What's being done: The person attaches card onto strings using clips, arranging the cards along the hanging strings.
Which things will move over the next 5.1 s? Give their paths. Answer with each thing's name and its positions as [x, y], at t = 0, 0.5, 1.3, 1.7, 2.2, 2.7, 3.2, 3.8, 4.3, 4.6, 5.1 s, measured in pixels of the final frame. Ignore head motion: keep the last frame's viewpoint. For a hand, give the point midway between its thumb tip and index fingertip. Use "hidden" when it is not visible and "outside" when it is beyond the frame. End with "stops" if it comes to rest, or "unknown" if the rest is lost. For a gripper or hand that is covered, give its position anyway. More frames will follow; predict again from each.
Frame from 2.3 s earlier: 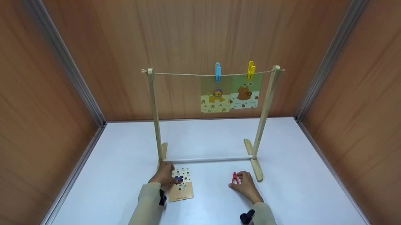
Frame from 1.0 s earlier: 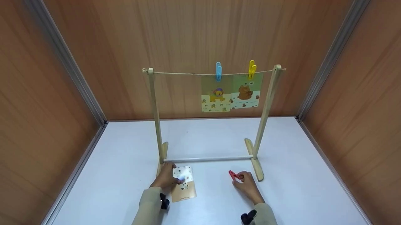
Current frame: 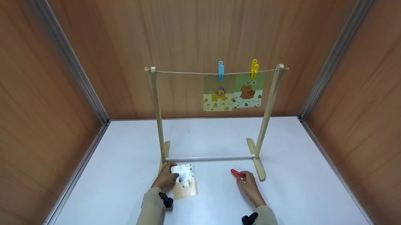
spotted white and tan cartoon card: [184, 181] [185, 181] [185, 181] [187, 180] [185, 173] [182, 159] [183, 145] [183, 131] [183, 121] [185, 116] [185, 109]
red clothespin: [237, 174] [237, 174] [238, 174] [235, 175] [233, 171] [228, 165] [224, 153] [220, 139] [216, 128] [212, 121] [207, 106]
left hand: [175, 171] [174, 170] [174, 167] [175, 167] [173, 160] [169, 148] [168, 136] [168, 122] [168, 112] [170, 106] [170, 99]
right hand: [236, 176] [237, 176] [236, 172] [233, 173] [232, 167] [228, 160] [223, 149] [219, 135] [215, 124] [212, 117] [207, 101]

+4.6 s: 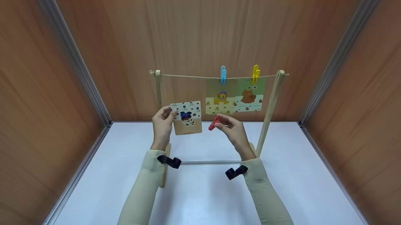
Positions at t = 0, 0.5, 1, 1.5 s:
spotted white and tan cartoon card: [187, 118] [188, 112] [188, 106] [188, 102]
red clothespin: [214, 124] [209, 109] [205, 95] [201, 83]
left hand: [173, 109] [173, 102] [174, 96] [174, 90]
right hand: [213, 120] [209, 104] [205, 90] [201, 78]

